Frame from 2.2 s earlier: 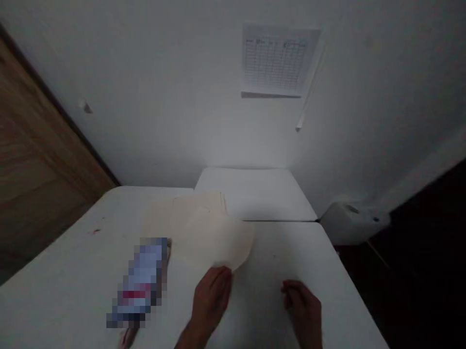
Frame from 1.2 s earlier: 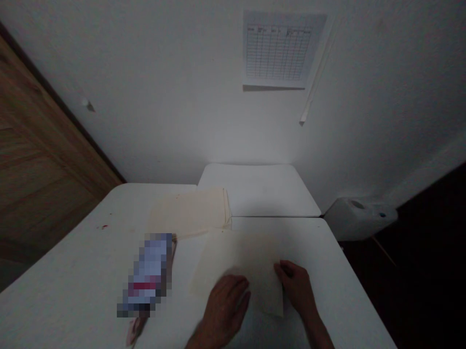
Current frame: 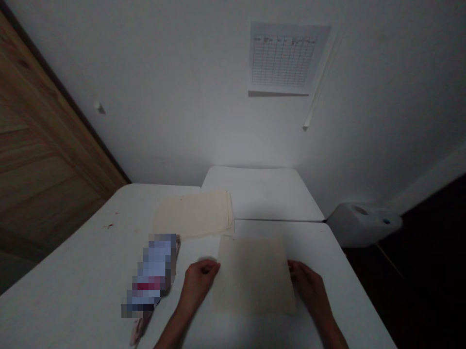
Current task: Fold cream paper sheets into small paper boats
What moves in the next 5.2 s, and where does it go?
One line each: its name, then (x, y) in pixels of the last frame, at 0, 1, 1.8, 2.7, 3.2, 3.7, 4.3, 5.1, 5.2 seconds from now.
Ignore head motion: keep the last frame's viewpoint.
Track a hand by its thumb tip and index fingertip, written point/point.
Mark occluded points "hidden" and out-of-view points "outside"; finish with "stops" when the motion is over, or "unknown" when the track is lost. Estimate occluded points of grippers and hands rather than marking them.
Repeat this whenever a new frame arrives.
cream paper sheet: (254, 273) (247, 270) (246, 269) (256, 284) (256, 286) stops
left hand: (220, 264)/(219, 271) (231, 257)/(226, 273) (241, 257)/(235, 267) (241, 262)/(238, 267) (240, 264)/(240, 274) (238, 262)/(238, 273) (241, 266)/(240, 276) (241, 261)/(239, 267) (241, 257)/(239, 265)
right hand: (296, 266)/(286, 262) (254, 291)/(245, 274) (252, 290)/(245, 268) (260, 264)/(261, 254) (259, 266)/(262, 257) (259, 266)/(261, 257) (261, 263)/(264, 256) (261, 268)/(263, 257) (260, 268)/(262, 258)

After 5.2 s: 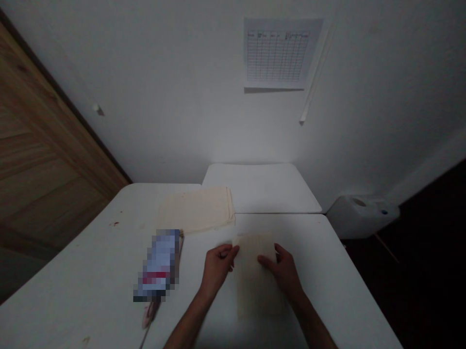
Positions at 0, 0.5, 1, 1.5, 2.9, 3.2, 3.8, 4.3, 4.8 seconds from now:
cream paper sheet: (259, 274) (258, 276) (258, 276) (258, 276) (257, 289) (257, 289) (257, 276) (260, 267) (258, 263)
left hand: (241, 247)/(240, 254) (240, 247)/(239, 256) (241, 251)/(240, 257) (240, 250)/(240, 259) (241, 254)/(239, 263) (240, 253)/(239, 262) (241, 263)/(240, 269) (244, 272)/(240, 283) (242, 271)/(235, 287)
right hand: (260, 257)/(262, 248) (260, 258)/(261, 249) (260, 257)/(262, 249) (260, 258)/(262, 249) (271, 243)/(267, 246) (272, 243)/(267, 246) (273, 241)/(271, 243) (277, 236)/(274, 238) (273, 236)/(272, 238)

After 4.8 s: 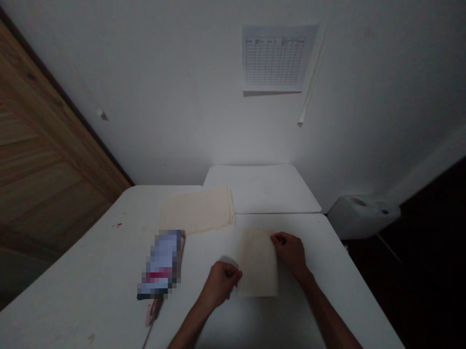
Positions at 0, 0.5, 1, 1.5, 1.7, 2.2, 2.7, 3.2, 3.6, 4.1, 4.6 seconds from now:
left hand: (243, 271)/(236, 286) (239, 270)/(239, 281) (239, 270)/(239, 281) (240, 269)/(239, 283) (240, 275)/(239, 288) (241, 280)/(238, 297) (237, 283)/(233, 291) (253, 281)/(259, 269) (267, 264)/(270, 245) (267, 262)/(261, 236) (255, 255)/(247, 232)
right hand: (273, 236)/(272, 238) (272, 237)/(269, 237) (275, 255)/(271, 240) (280, 281)/(272, 240) (280, 282)/(272, 241) (278, 282)/(270, 250) (281, 293)/(272, 258) (282, 297)/(272, 257) (281, 295)/(271, 248) (280, 293)/(268, 242) (280, 294)/(267, 241)

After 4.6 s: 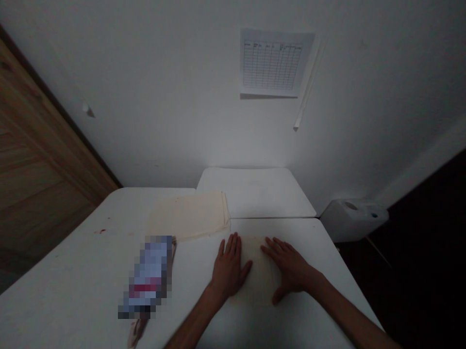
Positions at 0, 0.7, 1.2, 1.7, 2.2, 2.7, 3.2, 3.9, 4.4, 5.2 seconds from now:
left hand: (250, 263)/(242, 239) (254, 263)/(259, 244) (255, 263)/(259, 243) (255, 264)/(259, 243) (255, 264)/(259, 243) (255, 263)/(258, 243) (255, 263)/(258, 243) (255, 269)/(258, 247) (252, 304)/(251, 263) (245, 278)/(239, 259)
right hand: (276, 305)/(263, 248) (270, 300)/(261, 245) (266, 254)/(260, 240) (265, 250)/(261, 237) (269, 267)/(265, 251) (276, 300)/(271, 263) (271, 288)/(265, 268) (270, 305)/(261, 257) (271, 307)/(261, 256) (272, 306)/(257, 249)

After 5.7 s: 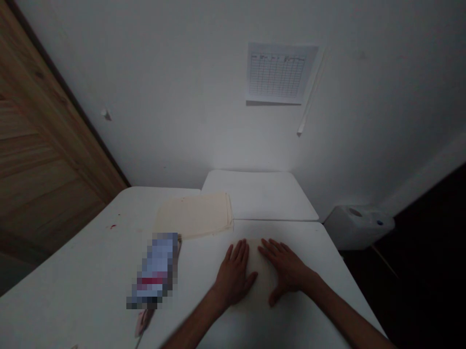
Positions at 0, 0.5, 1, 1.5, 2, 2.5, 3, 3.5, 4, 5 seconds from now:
cream paper sheet: (251, 274) (252, 275) (250, 269) (252, 270) (252, 267) (253, 262) (251, 255) (254, 258) (253, 265) (257, 252)
left hand: (256, 274)/(251, 247) (243, 269)/(238, 245) (250, 304)/(251, 273) (252, 305)/(254, 293) (251, 304)/(253, 293) (235, 261)/(234, 250) (235, 246)/(234, 247) (236, 249)/(235, 250) (233, 253)/(238, 253) (243, 244)/(244, 249)

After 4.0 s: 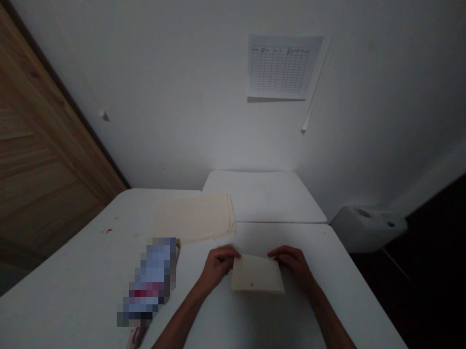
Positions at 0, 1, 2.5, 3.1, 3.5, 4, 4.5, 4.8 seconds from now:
cream paper sheet: (257, 272) (262, 258) (267, 268) (266, 269) (267, 270) (266, 270) (266, 273) (265, 274)
left hand: (235, 259)/(240, 259) (246, 250)/(248, 255) (255, 258)/(251, 274) stops
right hand: (279, 254)/(273, 257) (270, 246)/(269, 241) (270, 245)/(270, 240) (270, 245)/(270, 241) (272, 244)/(270, 243) (273, 244)/(271, 244) (274, 245)/(270, 246) (273, 246)/(271, 248)

